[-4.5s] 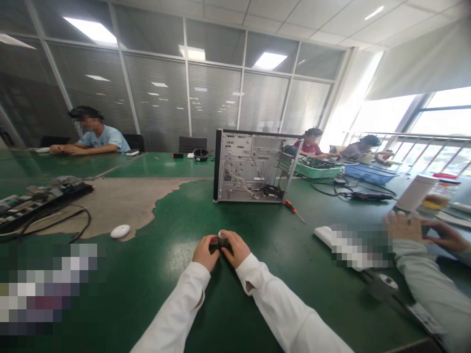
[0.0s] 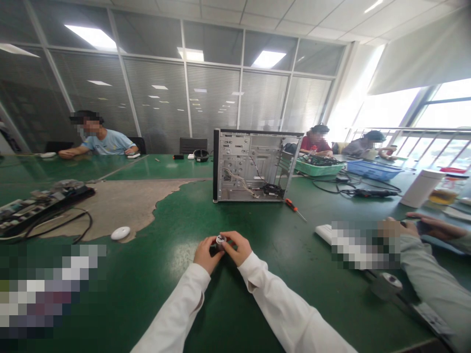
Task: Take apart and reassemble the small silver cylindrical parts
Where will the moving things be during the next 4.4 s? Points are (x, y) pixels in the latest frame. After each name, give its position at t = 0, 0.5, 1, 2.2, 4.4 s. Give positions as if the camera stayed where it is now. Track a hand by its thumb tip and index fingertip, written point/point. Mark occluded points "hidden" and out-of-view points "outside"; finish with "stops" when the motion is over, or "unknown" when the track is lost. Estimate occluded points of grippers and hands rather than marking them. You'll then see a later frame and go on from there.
right hand: (225, 245)/(220, 235) (225, 235)/(221, 235) (233, 244)/(230, 243) (246, 240)/(238, 230) unknown

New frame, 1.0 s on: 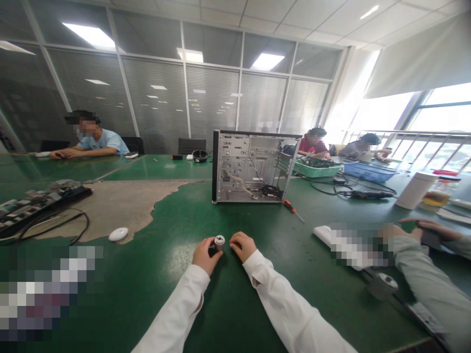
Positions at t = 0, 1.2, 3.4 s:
right hand: (232, 245)/(230, 244) (246, 241)/(237, 231) unknown

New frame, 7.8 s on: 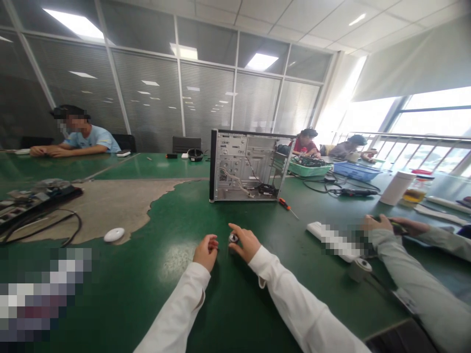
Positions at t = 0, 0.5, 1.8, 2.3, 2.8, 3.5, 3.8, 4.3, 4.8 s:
small silver cylinder: (233, 239) (227, 242) (220, 245) (221, 242) (222, 242) (217, 240) (217, 239) (220, 240) (224, 245)
left hand: (214, 250)/(218, 239) (216, 255)/(221, 242) (225, 247)/(221, 239) (226, 248)/(222, 238) (225, 248)/(223, 237) (221, 244)/(217, 237) (219, 242)/(214, 242) (223, 246)/(218, 239) (220, 250)/(226, 240)
right hand: (233, 247)/(231, 227) (230, 249)/(226, 236) (224, 241)/(220, 247) (226, 240)/(222, 250) unknown

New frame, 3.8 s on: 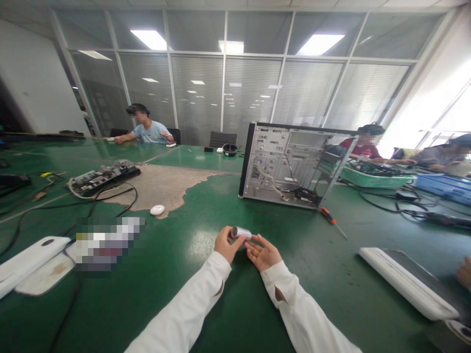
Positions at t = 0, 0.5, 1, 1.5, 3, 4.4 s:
small silver cylinder: (241, 233) (244, 236) (248, 242) (254, 238) (247, 240) (247, 241)
left hand: (243, 237)/(238, 235) (247, 242)/(242, 234) (244, 245)/(251, 237) (250, 250)/(249, 232) (245, 252)/(249, 236) (245, 253)/(248, 236)

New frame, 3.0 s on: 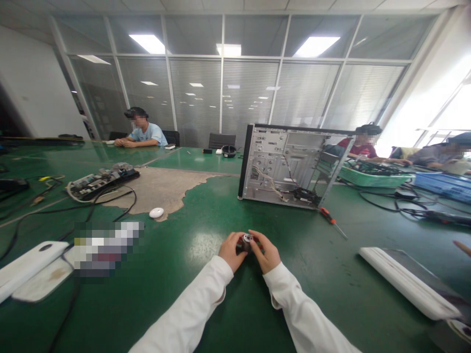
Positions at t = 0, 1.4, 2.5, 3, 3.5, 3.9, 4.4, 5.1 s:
small silver cylinder: (247, 242) (247, 243) (246, 241) (247, 242) (252, 246) (281, 274) outside outside
left hand: (245, 254)/(248, 238) (245, 255)/(248, 237) (242, 252)/(245, 237) (242, 251)/(245, 236) (241, 252)/(251, 241) (251, 258)/(261, 257) (250, 253)/(257, 251) (250, 254)/(256, 251)
right hand: (251, 242)/(250, 232) (261, 244)/(256, 232) (277, 253)/(274, 251) (276, 252)/(273, 249) (263, 252)/(260, 233) (275, 278)/(270, 256) outside outside/(374, 333)

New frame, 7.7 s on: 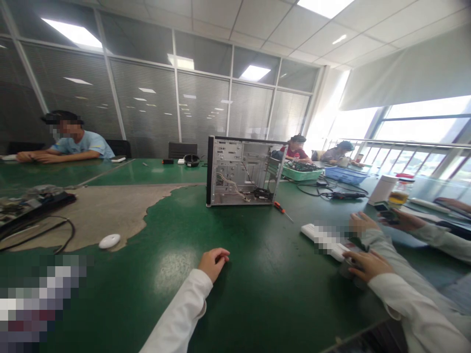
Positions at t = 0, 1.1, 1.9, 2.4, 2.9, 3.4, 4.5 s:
small silver cylinder: (347, 265) (218, 247) (221, 246) (223, 245) (222, 247) (224, 243) (217, 243)
left hand: (225, 259)/(231, 256) (219, 258)/(218, 244) (220, 257)/(218, 245) (224, 251)/(221, 240) (217, 244)/(221, 240) (224, 250)/(222, 237) (220, 247)/(216, 240)
right hand: (350, 265)/(345, 257) (225, 257)/(222, 235) (224, 255)/(219, 241) (227, 245)/(226, 236) (228, 246)/(225, 240) (232, 244)/(229, 240) (230, 244)/(227, 249)

